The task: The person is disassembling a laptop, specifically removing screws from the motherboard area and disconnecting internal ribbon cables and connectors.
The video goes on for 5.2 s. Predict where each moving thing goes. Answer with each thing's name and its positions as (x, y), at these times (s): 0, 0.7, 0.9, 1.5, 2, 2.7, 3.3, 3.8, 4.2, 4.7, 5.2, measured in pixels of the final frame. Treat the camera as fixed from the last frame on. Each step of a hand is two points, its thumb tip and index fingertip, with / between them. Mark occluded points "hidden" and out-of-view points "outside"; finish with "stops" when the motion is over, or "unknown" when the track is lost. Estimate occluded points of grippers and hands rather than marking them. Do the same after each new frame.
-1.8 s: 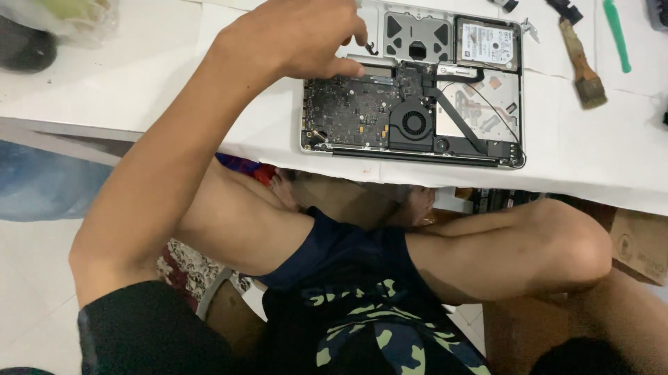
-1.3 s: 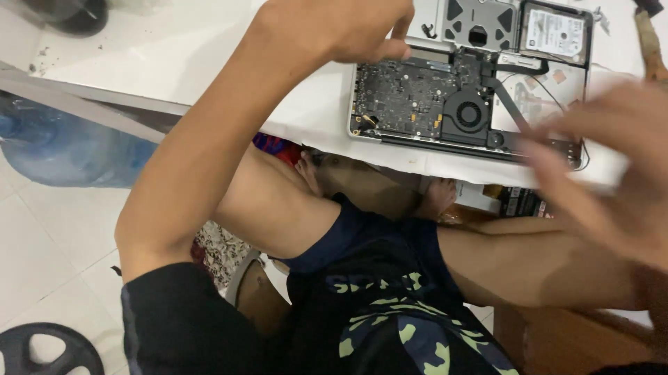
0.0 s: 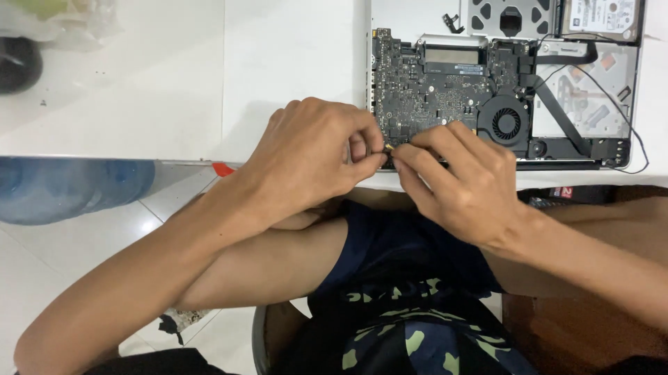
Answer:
left hand: (375, 154)/(372, 159) (384, 154)/(374, 155) (384, 155)/(376, 145) (382, 155)/(374, 131) (381, 154)/(374, 131) (381, 159)/(375, 131) (382, 154)/(374, 129) (383, 153)/(374, 129) (384, 157)/(375, 129) stops

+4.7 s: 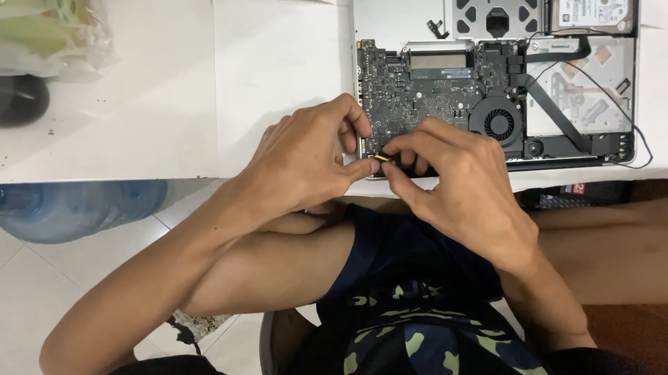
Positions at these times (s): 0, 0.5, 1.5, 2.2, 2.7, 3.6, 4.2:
right hand: (385, 165)/(386, 150) (386, 161)/(391, 162) (392, 163)/(389, 160) (387, 162)/(389, 161) (390, 161)/(389, 162) (395, 161)/(395, 159) (394, 167)/(395, 169)

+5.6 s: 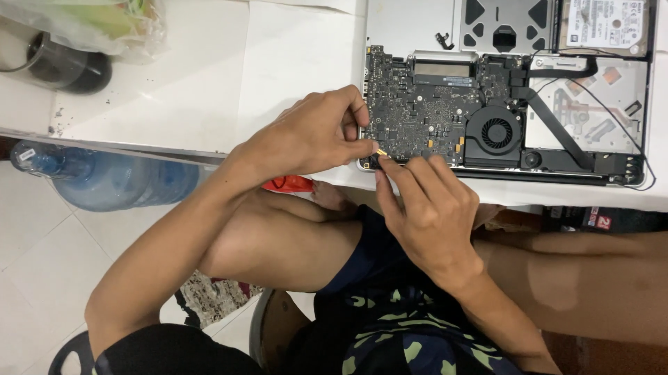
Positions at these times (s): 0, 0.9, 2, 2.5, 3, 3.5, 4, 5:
left hand: (372, 148)/(364, 127) (376, 147)/(364, 129) (376, 160)/(363, 130) (377, 158)/(361, 128) (375, 159)/(361, 128) (373, 160)/(360, 128) stops
right hand: (380, 168)/(381, 166) (388, 151)/(390, 156) (390, 153)/(392, 158) (394, 156)/(390, 152) (389, 164)/(385, 154) (389, 157)/(388, 157) (389, 154)/(391, 155) (394, 164)/(387, 152)

